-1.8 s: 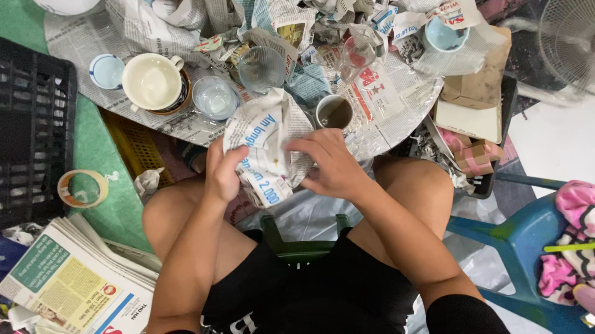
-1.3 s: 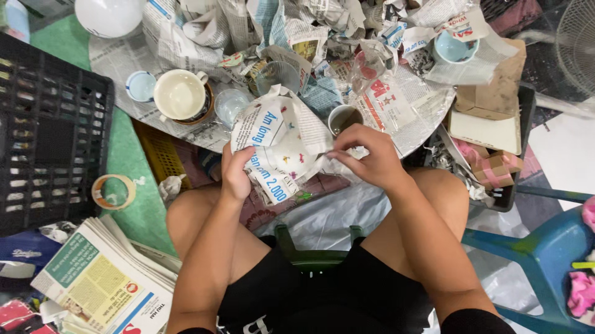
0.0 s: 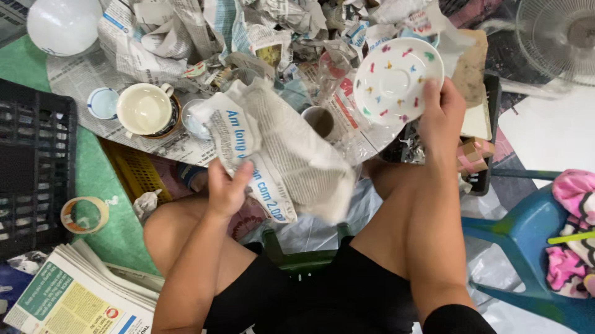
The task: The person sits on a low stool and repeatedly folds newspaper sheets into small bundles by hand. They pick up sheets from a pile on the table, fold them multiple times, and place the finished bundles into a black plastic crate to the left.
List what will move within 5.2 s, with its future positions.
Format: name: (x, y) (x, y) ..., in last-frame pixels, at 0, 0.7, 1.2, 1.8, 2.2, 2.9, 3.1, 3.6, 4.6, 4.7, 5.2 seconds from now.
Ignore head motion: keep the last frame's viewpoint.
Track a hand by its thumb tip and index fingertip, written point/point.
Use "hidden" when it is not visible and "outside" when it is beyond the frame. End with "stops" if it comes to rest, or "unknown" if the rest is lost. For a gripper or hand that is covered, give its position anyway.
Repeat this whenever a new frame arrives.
white saucer with colorful pattern: (399, 81) (361, 123) (359, 125) (351, 118) stops
newspaper sheet with blue headline: (277, 153) (339, 203) (336, 199) (290, 224) (263, 203) (284, 181) (282, 164) (281, 148) (252, 165) (249, 165) (280, 177)
left hand: (249, 164)/(253, 158) (320, 196)/(317, 185) (315, 191)/(314, 180) (283, 195)/(280, 189) (227, 173)/(240, 177) (248, 150)/(259, 158) (236, 168)/(238, 122) (242, 155)/(237, 131) (199, 141)/(208, 137) (185, 139)/(198, 134) (234, 148)/(236, 143)
right hand: (430, 81)/(419, 82) (379, 113)/(382, 116) (370, 124)/(388, 113) (298, 214)/(284, 149) (277, 197)/(271, 135) (292, 168)/(288, 130) (299, 144)/(305, 107) (312, 137)/(332, 95) (291, 176)/(289, 147) (294, 178)/(293, 160) (297, 155)/(299, 122)

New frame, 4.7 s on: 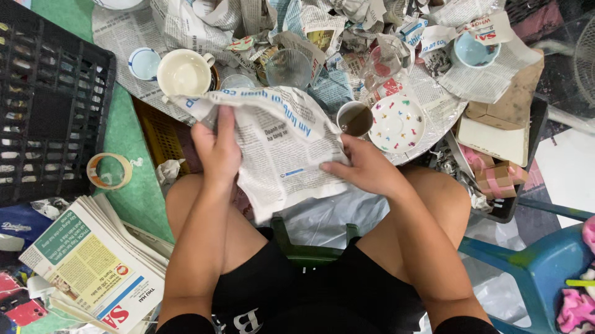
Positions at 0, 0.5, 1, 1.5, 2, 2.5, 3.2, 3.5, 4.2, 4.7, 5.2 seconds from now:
newspaper sheet with blue headline: (282, 147) (310, 164) (316, 169) (326, 170) (324, 173) (307, 169) (322, 158) (324, 158) (318, 151) (288, 193) (289, 202)
left hand: (226, 108)/(239, 105) (271, 126)/(273, 122) (274, 125)/(274, 119) (291, 138)/(283, 138) (280, 128)/(276, 122) (252, 121)/(249, 116) (274, 143)/(275, 124) (247, 145)/(272, 144) (236, 119)/(252, 114) outside outside
right hand: (323, 168)/(324, 150) (332, 145)/(342, 113) (377, 118)/(375, 125) (387, 113)/(386, 119) (382, 122)/(386, 103) (365, 132)/(360, 124) (366, 135)/(369, 121) (377, 126)/(373, 127) (371, 129)/(392, 83) (324, 157)/(321, 122) (325, 162)/(319, 129)

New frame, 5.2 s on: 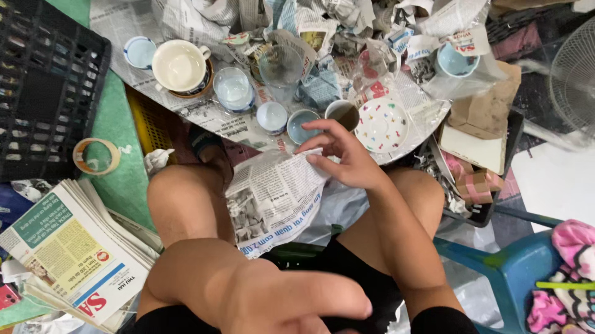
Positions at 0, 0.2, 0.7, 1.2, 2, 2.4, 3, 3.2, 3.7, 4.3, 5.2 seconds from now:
newspaper sheet with blue headline: (276, 198) (282, 191) (295, 179) (276, 154) (300, 176) (300, 169) (289, 132) (288, 140) (294, 144) (293, 166) (286, 172)
left hand: (347, 314)/(360, 317) (317, 198)/(329, 181) (290, 155)/(287, 147) (252, 131)/(247, 128) (275, 152)/(271, 149) (263, 141)/(259, 135) (270, 142)/(258, 109) (267, 142)/(270, 138) (266, 138)/(269, 127) (252, 146)/(262, 142) (284, 158)/(280, 146)
right hand: (312, 160)/(306, 129) (314, 160)/(310, 129) (319, 150)/(325, 114) (324, 142)/(327, 119) (323, 144)/(321, 134) (328, 148)/(328, 136) (321, 133)/(322, 131) (317, 137)/(318, 138) (321, 134)/(320, 128) (319, 144)/(320, 137) (299, 161)/(304, 139)

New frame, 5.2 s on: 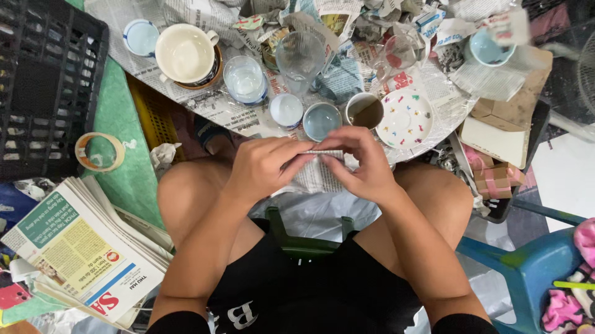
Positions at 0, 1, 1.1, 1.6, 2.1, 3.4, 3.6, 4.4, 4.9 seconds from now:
newspaper sheet with blue headline: (313, 173) (340, 165) (346, 167) (338, 168) (324, 140) (321, 153) (323, 155) (316, 161) (321, 154)
left hand: (313, 157)/(309, 144) (318, 162)/(317, 142) (325, 165)/(319, 147) (333, 153)/(318, 152) (310, 134)/(310, 129) (307, 141)/(306, 132) (309, 146)/(308, 135) (310, 145)/(308, 139) (309, 146)/(306, 142)
right hand: (327, 160)/(334, 136) (365, 129)/(363, 125) (359, 134)/(358, 129) (348, 154)/(355, 144) (340, 143)/(335, 133) (337, 148)/(341, 107) (334, 141)/(331, 131) (332, 135)/(329, 128) (335, 139)/(334, 116)

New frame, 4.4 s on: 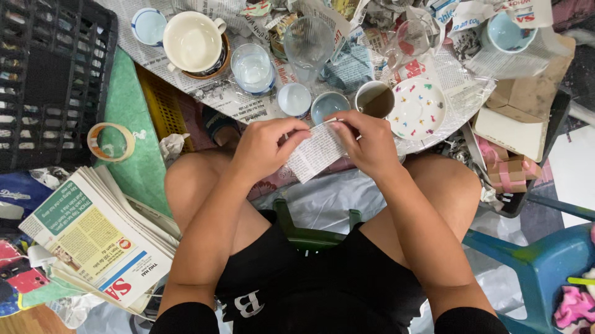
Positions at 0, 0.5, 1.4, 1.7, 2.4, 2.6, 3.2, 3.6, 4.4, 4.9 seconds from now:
newspaper sheet with blue headline: (315, 151) (321, 145) (319, 135) (320, 137) (319, 121) (322, 120) (318, 132) (312, 114) outside hidden
left hand: (308, 136)/(307, 129) (308, 136)/(305, 132) (291, 134)/(306, 133) (295, 127)/(309, 116) (307, 123)/(306, 112) (309, 125)/(310, 109) (291, 132)/(311, 128) (297, 126)/(296, 104) outside outside
right hand: (332, 125)/(329, 118) (335, 129)/(333, 105) (352, 117)/(330, 113) (330, 130)/(329, 107) (336, 119)/(333, 112) (333, 118)/(330, 115) (339, 122)/(328, 119) (335, 104)/(327, 96) (211, 219)/(181, 183) (184, 267)/(151, 226)

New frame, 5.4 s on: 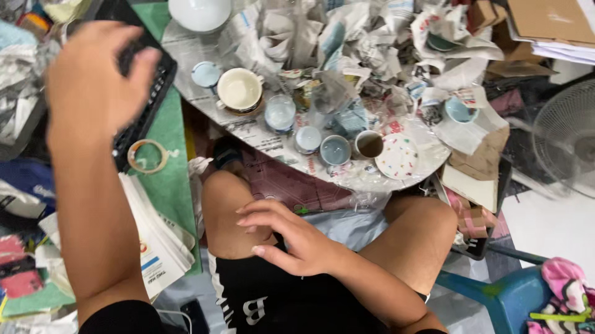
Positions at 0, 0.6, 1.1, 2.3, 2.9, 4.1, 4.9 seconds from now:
light blue cup: (459, 110) (459, 110) (459, 110) (455, 133) (384, 202) (441, 131) (469, 129)
newspaper sheet with red lettering: (463, 132) (463, 132) (463, 132) (463, 119) (388, 169) (368, 206) (362, 146)
left hand: (147, 58)/(132, 40) (352, 142)/(357, 129) (374, 185)/(387, 175) (385, 190)/(392, 171) (356, 164)/(360, 165) (366, 185)/(372, 183) (344, 158)/(340, 145)
right hand: (257, 251)/(244, 224) (365, 174)/(360, 161) (435, 117)/(438, 104) (462, 150)/(463, 143) (391, 211)/(412, 204) (429, 147)/(428, 138) (383, 164)/(415, 123)

